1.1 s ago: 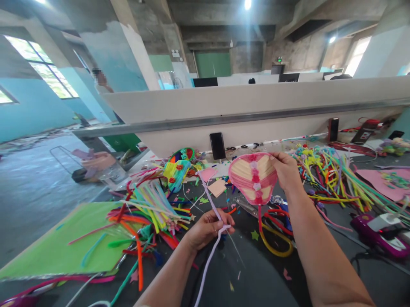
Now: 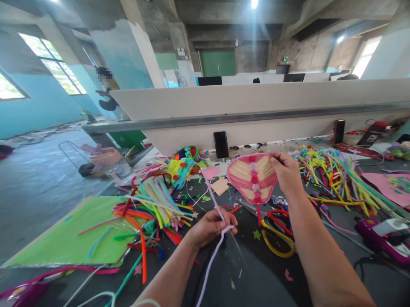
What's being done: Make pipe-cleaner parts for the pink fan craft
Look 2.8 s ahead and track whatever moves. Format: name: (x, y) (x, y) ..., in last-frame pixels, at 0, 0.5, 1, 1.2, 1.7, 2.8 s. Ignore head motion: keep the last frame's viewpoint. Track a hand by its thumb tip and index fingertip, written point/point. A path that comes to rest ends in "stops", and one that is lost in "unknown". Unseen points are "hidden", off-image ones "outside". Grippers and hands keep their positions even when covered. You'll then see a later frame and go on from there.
lilac pipe cleaner wrapped on a thin wire: (226, 229) (226, 230) (226, 235) (226, 236) (232, 262) (240, 246)
pink and cream pipe-cleaner fan: (254, 177) (254, 178) (254, 178) (249, 197) stops
left hand: (226, 225)/(230, 224) (226, 226)/(230, 226) (226, 231)/(231, 231) (226, 232)/(231, 233) (233, 257)/(238, 260) (241, 222)/(251, 223)
right hand: (271, 158)/(267, 156) (271, 158)/(267, 156) (270, 158)/(267, 155) (265, 162)/(264, 155) (235, 180)/(234, 181) (247, 177)/(249, 177)

